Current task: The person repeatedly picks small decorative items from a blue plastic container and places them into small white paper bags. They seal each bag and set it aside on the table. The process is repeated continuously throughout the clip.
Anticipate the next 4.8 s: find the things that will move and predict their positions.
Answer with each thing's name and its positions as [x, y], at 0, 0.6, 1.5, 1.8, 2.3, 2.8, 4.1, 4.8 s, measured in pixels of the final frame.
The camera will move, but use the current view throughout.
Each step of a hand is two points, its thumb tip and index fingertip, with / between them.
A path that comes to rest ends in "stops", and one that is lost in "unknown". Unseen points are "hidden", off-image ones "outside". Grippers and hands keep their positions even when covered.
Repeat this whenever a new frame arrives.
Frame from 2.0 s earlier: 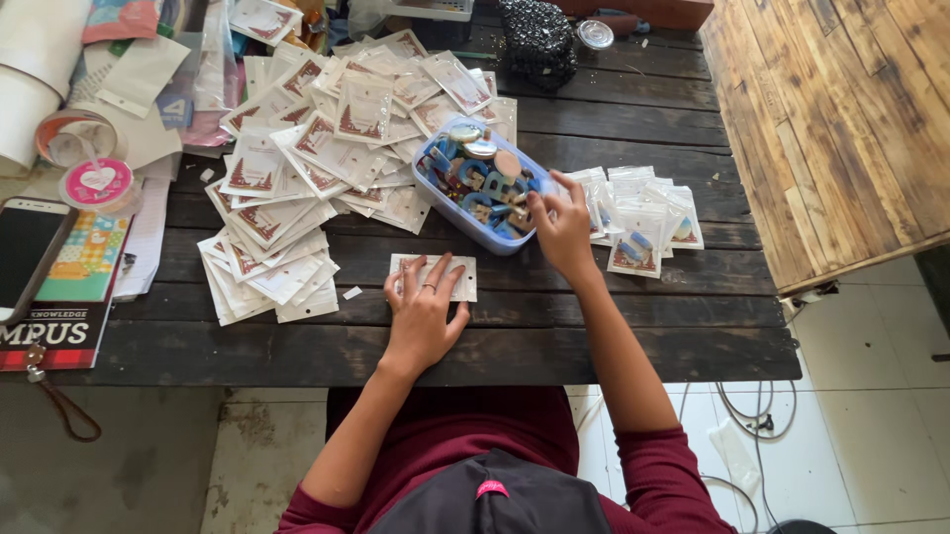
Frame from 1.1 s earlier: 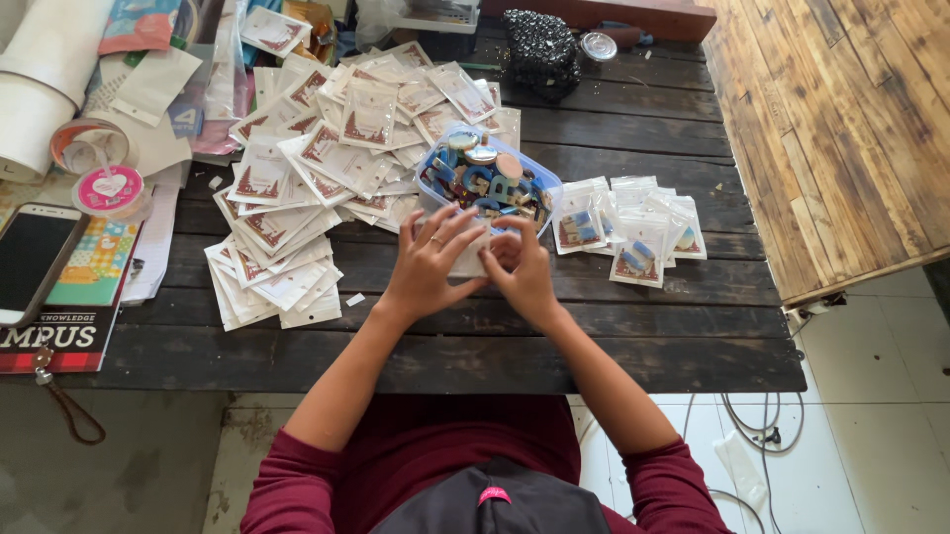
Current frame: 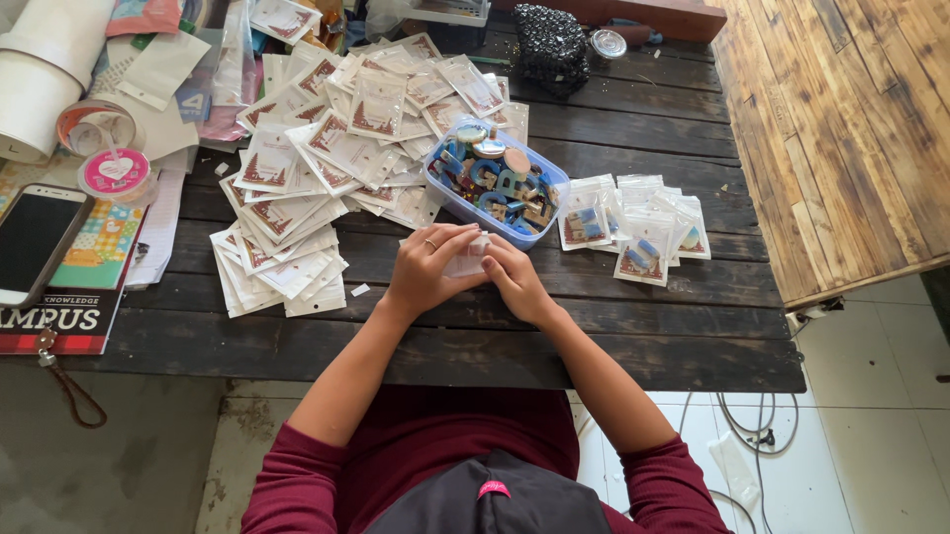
narrow blue letter charm: hidden hidden hidden [528, 207] [506, 217] [481, 239] [454, 283] [451, 276]
left hand: [493, 271]/[482, 233] [500, 283]/[493, 235] [488, 261]/[476, 219] [489, 264]/[477, 218] [489, 261]/[472, 212] [492, 265]/[473, 215] [467, 235]/[454, 251] [451, 221]/[448, 251]
right hand: [484, 256]/[469, 263] [486, 258]/[483, 273] [520, 214]/[513, 200] [515, 205]/[511, 193] [520, 223]/[523, 208] [487, 243]/[488, 233] [478, 239]/[475, 229] [480, 235]/[491, 255]

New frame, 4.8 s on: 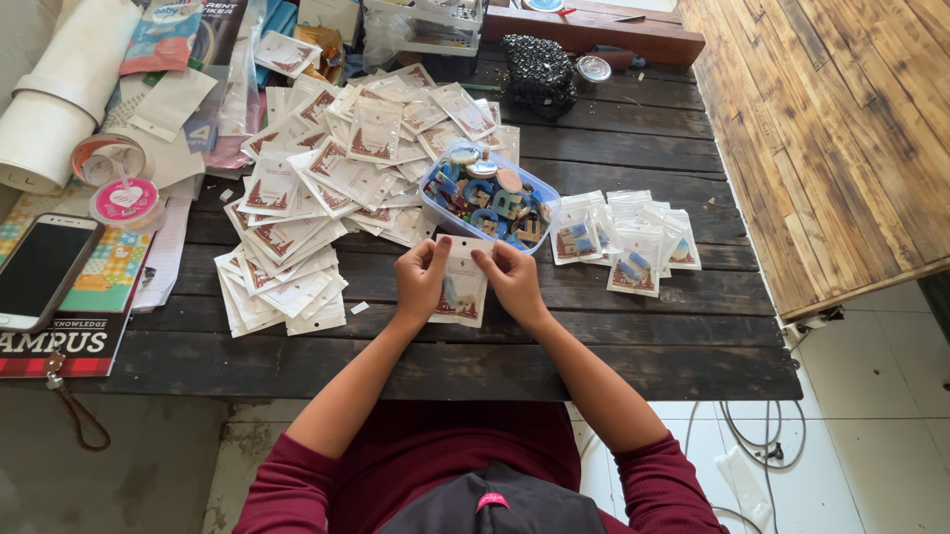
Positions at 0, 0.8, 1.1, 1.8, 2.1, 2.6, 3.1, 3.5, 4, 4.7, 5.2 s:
small white printed bag: [460, 282] [456, 282] [456, 283] [454, 285] [452, 287] [456, 288] [471, 272] [474, 275] [454, 261] [461, 250] [463, 239]
narrow blue letter charm: [448, 292] [446, 293] [446, 294] [445, 295] [445, 297] [446, 298] [461, 284] [465, 291] [447, 276] [453, 265] hidden
left hand: [447, 238]/[445, 268] [442, 240]/[442, 268] [442, 240]/[442, 268] [441, 241]/[439, 270] [441, 243]/[439, 270] [443, 247]/[439, 269] [461, 232]/[459, 257] [451, 239]/[454, 268] [434, 226]/[438, 249] [453, 233]/[459, 219] [445, 233]/[453, 213]
right hand: [476, 251]/[487, 271] [478, 248]/[481, 272] [476, 249]/[482, 273] [475, 248]/[479, 273] [474, 249]/[479, 273] [479, 252]/[485, 276] [499, 238]/[497, 267] [504, 241]/[496, 266] [453, 271]/[465, 227] [452, 303]/[483, 214] [453, 283]/[473, 224]

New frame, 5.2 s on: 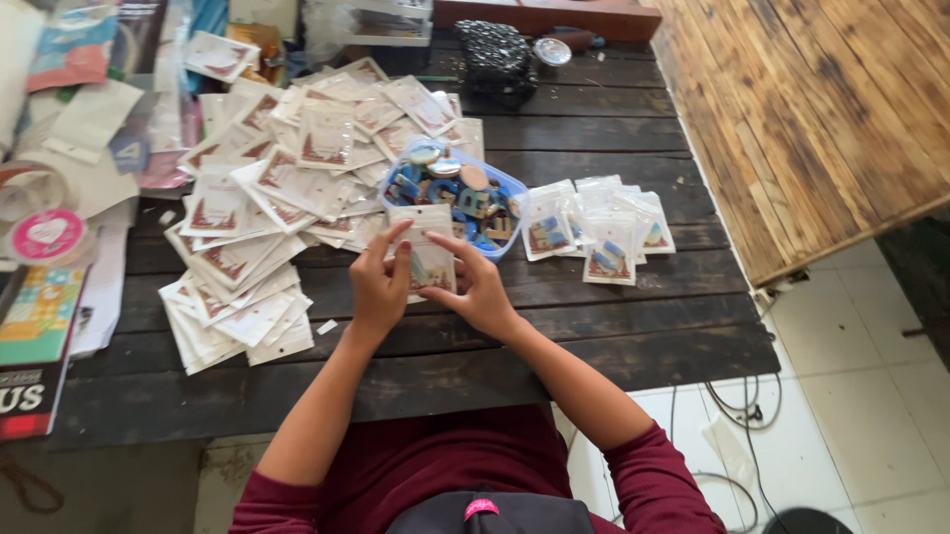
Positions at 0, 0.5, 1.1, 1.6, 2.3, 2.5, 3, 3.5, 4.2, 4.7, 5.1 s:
small white printed bag: [423, 252] [610, 209] [596, 257] stops
small white printed bag: [364, 233] [364, 233] [364, 233] [376, 242] [423, 272] [428, 275] [425, 275] [416, 257] [423, 260] stops
left hand: [407, 242]/[413, 221] [437, 264]/[420, 223] [438, 263]/[432, 236] [402, 264]/[398, 240] [440, 269]/[434, 263] [467, 297]/[442, 246] [467, 304]/[437, 238] [455, 285]/[432, 227] [455, 277]/[446, 249] [454, 277]/[445, 247] [458, 280]/[436, 236]
right hand: [420, 294]/[436, 230] [600, 244]/[625, 211] [586, 265]/[603, 240] [437, 260]/[425, 245] [445, 258]/[434, 254] [451, 257]/[442, 256] [455, 258]/[443, 265] [449, 253]/[452, 235] [447, 254]/[452, 246] [445, 253]/[444, 254] [458, 253]/[430, 266]

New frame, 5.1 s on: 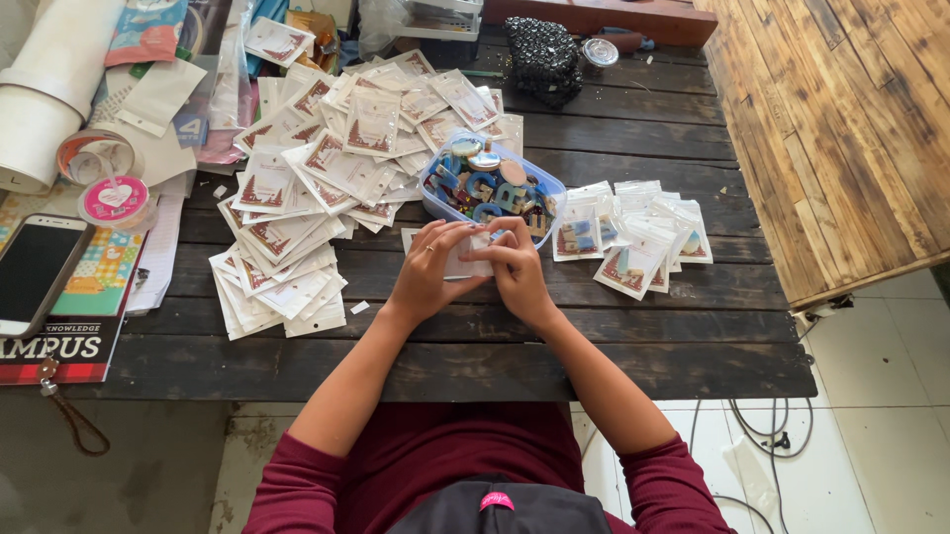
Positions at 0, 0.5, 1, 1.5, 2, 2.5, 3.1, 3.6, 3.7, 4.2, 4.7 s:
rounded blue letter charm: hidden hidden hidden [491, 217] [478, 224] [466, 232] [462, 235] [461, 238] [461, 238] [457, 238] [459, 263]
left hand: [491, 272]/[474, 226] [486, 264]/[465, 222] [482, 261]/[460, 218] [482, 262]/[461, 219] [484, 262]/[450, 213] [485, 262]/[449, 218] [484, 262]/[449, 217] [486, 260]/[454, 220] [486, 261]/[452, 219] [484, 263]/[450, 222] [485, 266]/[463, 229]
right hand: [494, 245]/[465, 255] [511, 235]/[491, 231] [492, 229]/[487, 211] [498, 228]/[492, 216] [492, 235]/[484, 227] [487, 243]/[481, 231] [486, 250]/[483, 233] [486, 250]/[480, 239] [484, 253]/[475, 246] [484, 256]/[472, 239] [465, 270]/[461, 252]

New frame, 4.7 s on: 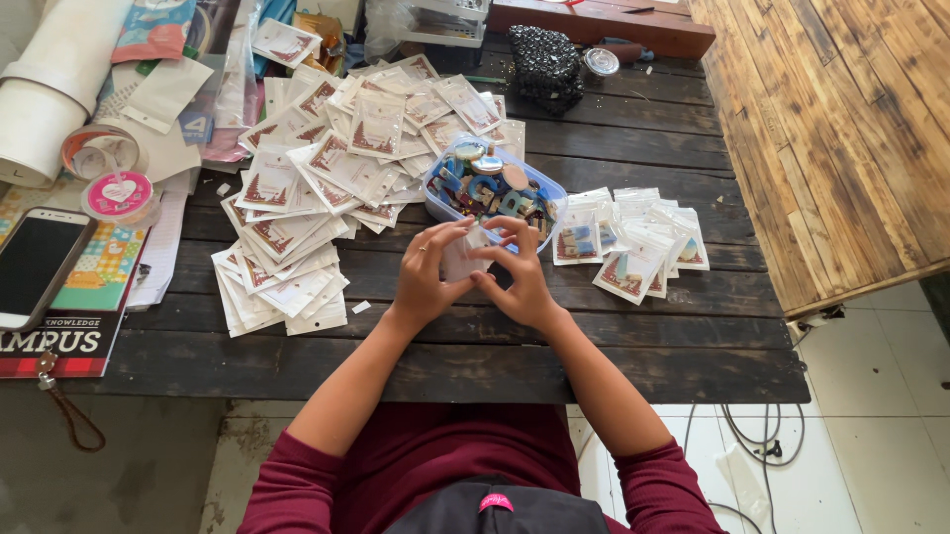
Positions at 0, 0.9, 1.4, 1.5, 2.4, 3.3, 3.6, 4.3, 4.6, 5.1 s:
small white printed bag: [462, 254] [467, 283] [465, 281] [466, 280] [477, 279] [462, 266] [464, 261] [639, 192] [618, 191] [621, 200]
rounded blue letter charm: [463, 265] [464, 302] [462, 300] [466, 301] [477, 296] [460, 288] [466, 281] [640, 204] stops
left hand: [489, 268]/[468, 231] [473, 247]/[457, 266] [468, 245]/[453, 268] [467, 244]/[456, 265] [453, 236]/[460, 267] [433, 227]/[443, 252] [429, 226]/[441, 245] [440, 234]/[456, 238] [438, 233]/[452, 235] [388, 219]/[386, 184]
right hand: [469, 272]/[466, 254] [479, 258]/[485, 241] [473, 253]/[474, 271] [481, 247]/[479, 268] [503, 236]/[484, 256] [452, 273]/[478, 223] [448, 280]/[484, 215] [624, 210]/[676, 170] [619, 207]/[650, 190] [558, 218]/[563, 196]

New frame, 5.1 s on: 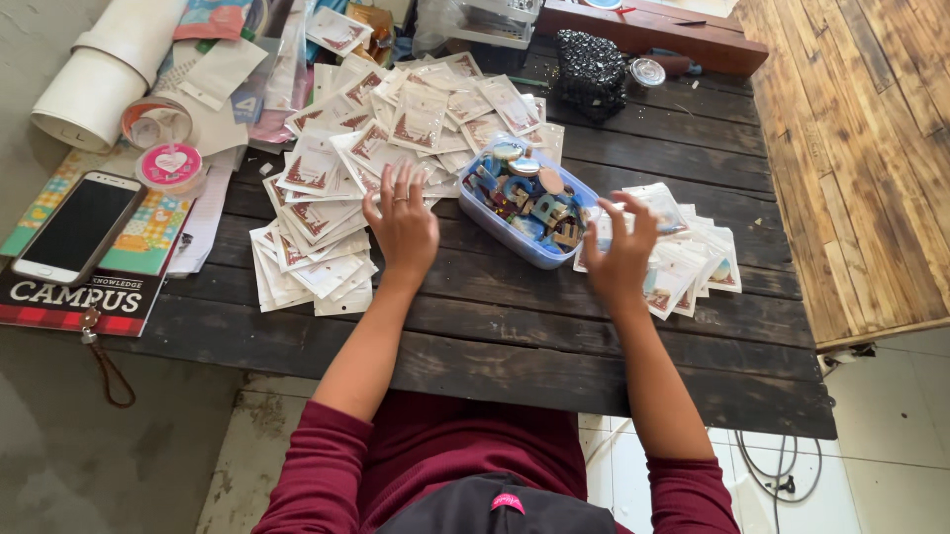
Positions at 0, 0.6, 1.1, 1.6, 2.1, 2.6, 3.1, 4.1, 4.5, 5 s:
small white printed bag: [398, 178] [454, 219] [509, 269] [507, 272] [505, 254] stops
light blue decorative charm: hidden hidden hidden hidden hidden hidden hidden [535, 245] [520, 252] [512, 249]
left hand: [421, 210]/[422, 175] [458, 222]/[457, 216] [533, 302]/[529, 250] [533, 302]/[525, 248] [524, 280]/[511, 223] stops
right hand: [591, 223]/[598, 201] [521, 260]/[519, 240] [542, 259]/[530, 245] [538, 260]/[529, 248] [535, 260]/[531, 239] [539, 269]/[520, 248] [556, 238]/[550, 219] [540, 250]/[558, 271] [535, 256]/[541, 275] [544, 254]/[541, 256]

